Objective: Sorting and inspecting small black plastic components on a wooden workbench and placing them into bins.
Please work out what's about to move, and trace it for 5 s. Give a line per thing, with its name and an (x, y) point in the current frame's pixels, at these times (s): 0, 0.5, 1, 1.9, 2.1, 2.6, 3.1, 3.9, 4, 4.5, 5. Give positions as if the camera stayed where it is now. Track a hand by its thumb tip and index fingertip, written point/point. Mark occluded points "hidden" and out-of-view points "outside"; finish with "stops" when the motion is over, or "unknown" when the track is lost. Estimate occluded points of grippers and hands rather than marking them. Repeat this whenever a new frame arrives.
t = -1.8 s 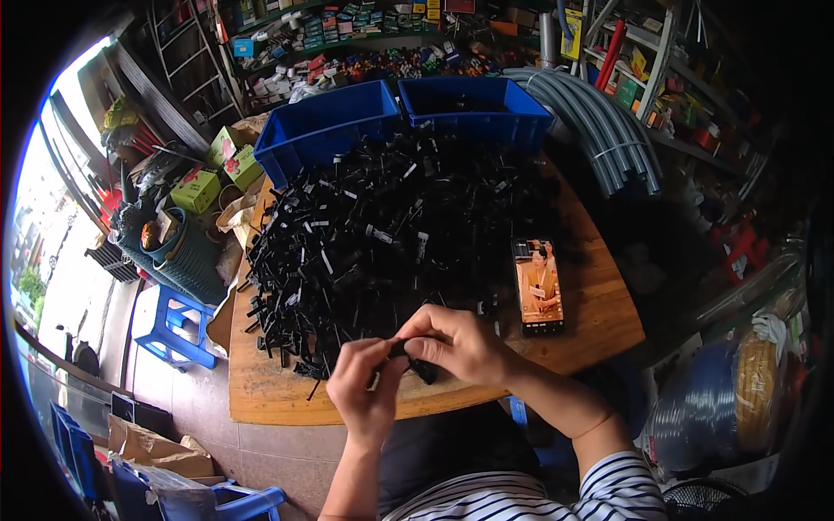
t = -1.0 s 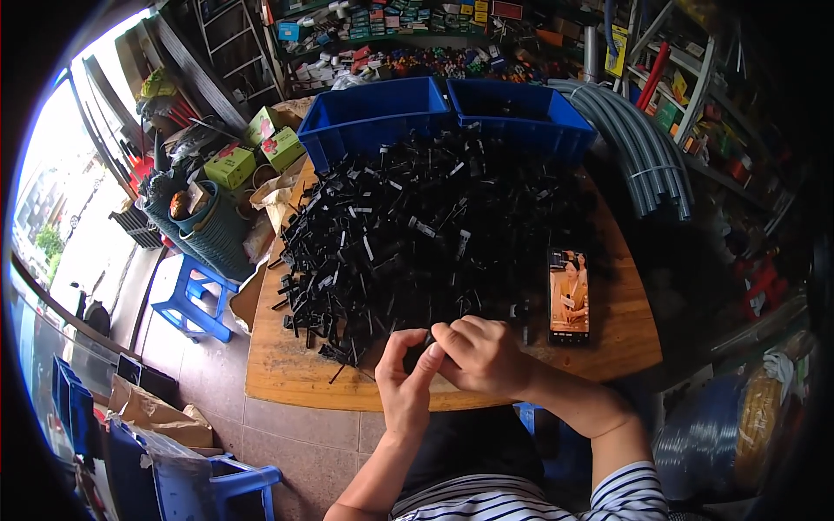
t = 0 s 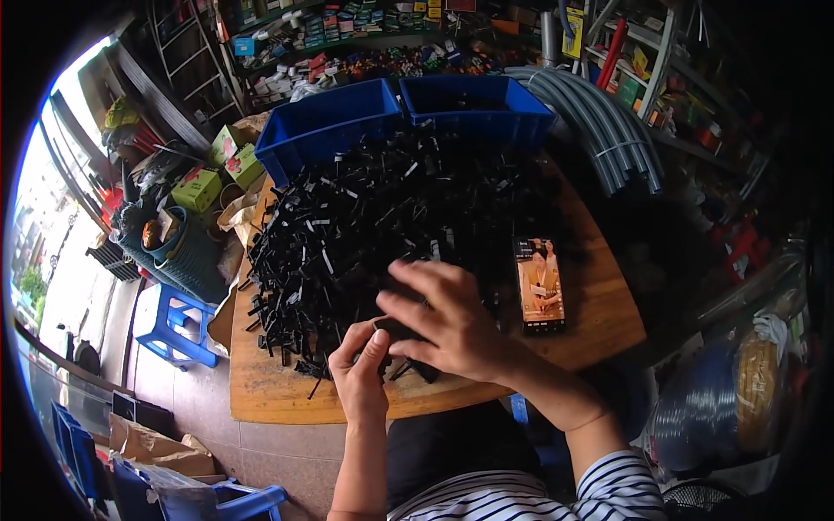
handful of small black plastic parts: (383, 354) (394, 355) (400, 366) (362, 358) (367, 363) (380, 363) (393, 361) (382, 368) (388, 374) (392, 372) (365, 321)
left hand: (385, 332)/(386, 323) (414, 355)/(401, 335) (397, 347)/(403, 343) (350, 346)/(355, 334) (331, 342)/(351, 326) (365, 340)/(380, 338) (405, 363)/(400, 349) (381, 352)/(382, 346) (386, 354)/(389, 348) (401, 360)/(397, 348) (340, 286)/(353, 269)
right hand: (401, 343)/(387, 300) (417, 333)/(410, 325) (425, 378)/(412, 338) (410, 318)/(410, 262) (435, 269)/(437, 256) (414, 367)/(408, 357) (425, 345)/(418, 323) (411, 390)/(395, 340) (409, 380)/(394, 338) (406, 369)/(402, 343) (431, 344)/(433, 303)

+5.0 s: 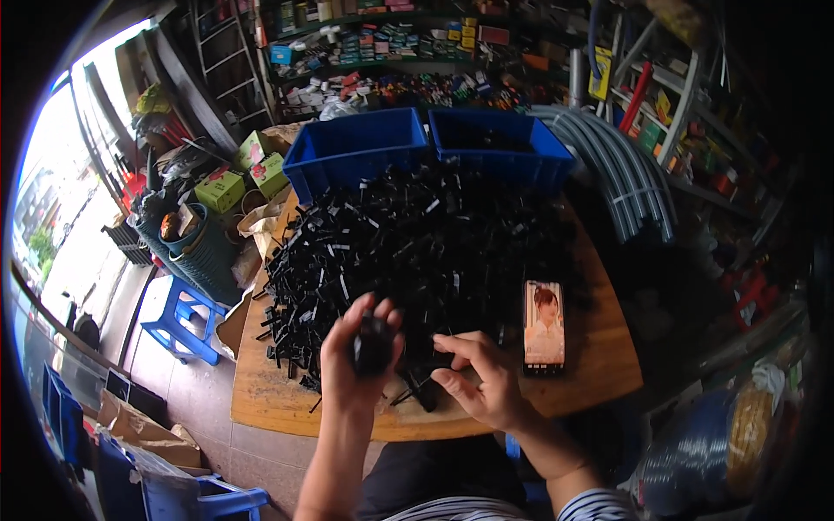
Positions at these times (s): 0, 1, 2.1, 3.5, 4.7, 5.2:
handful of small black plastic parts: hidden (397, 313) (413, 377) (358, 353) (409, 386) (373, 377)
left hand: (352, 312)/(366, 296) (365, 337)/(395, 330) (419, 388)/(413, 369) (335, 355)/(348, 339) (411, 392)/(409, 376) (364, 373)/(373, 373)
right hand: (432, 375)/(438, 338) (407, 315)/(403, 297) (425, 377)/(421, 371) (426, 302)/(430, 272) (419, 380)/(412, 380) (393, 415)/(384, 377)

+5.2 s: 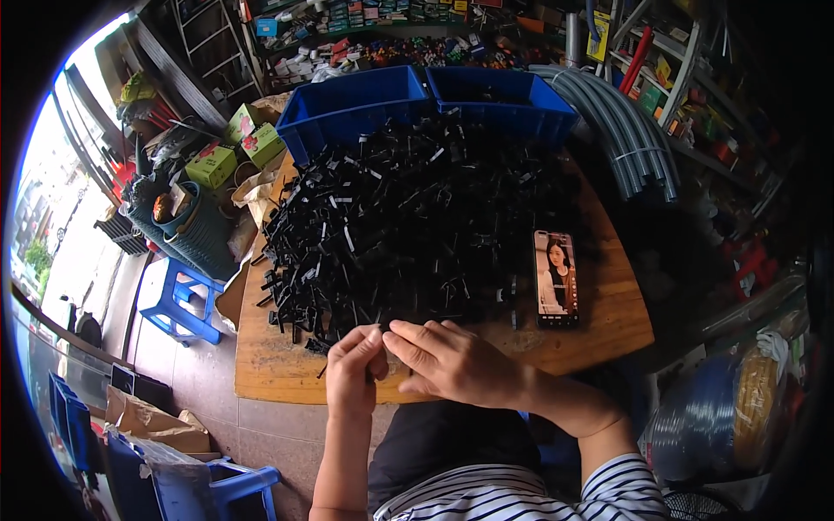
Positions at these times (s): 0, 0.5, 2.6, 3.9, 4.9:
handful of small black plastic parts: (384, 333) (408, 337) (407, 343) (428, 323) (429, 335)
left hand: (375, 330)/(384, 330) (417, 334)/(421, 331) (402, 331)/(405, 323) (426, 333)/(417, 306) (430, 348)/(428, 330)
right hand: (408, 374)/(397, 332) (425, 344)/(421, 315) (436, 362)/(418, 323) (440, 295)/(445, 279) (442, 338)/(431, 328)

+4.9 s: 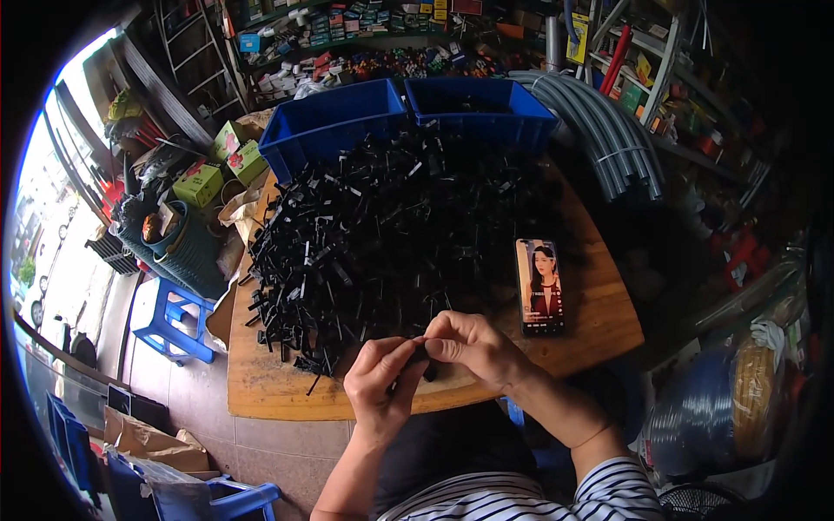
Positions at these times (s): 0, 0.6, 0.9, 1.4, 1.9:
handful of small black plastic parts: (416, 349) (406, 360) (409, 369) (383, 348) (370, 361)
left hand: (417, 362)/(414, 344) (405, 347)/(409, 344) (413, 343)/(421, 350) (390, 348)/(387, 341) (349, 343)/(358, 319)
right hand: (428, 351)/(418, 342) (427, 374)/(415, 331) (430, 359)/(415, 324) (395, 352)/(401, 336) (362, 369)/(363, 313)

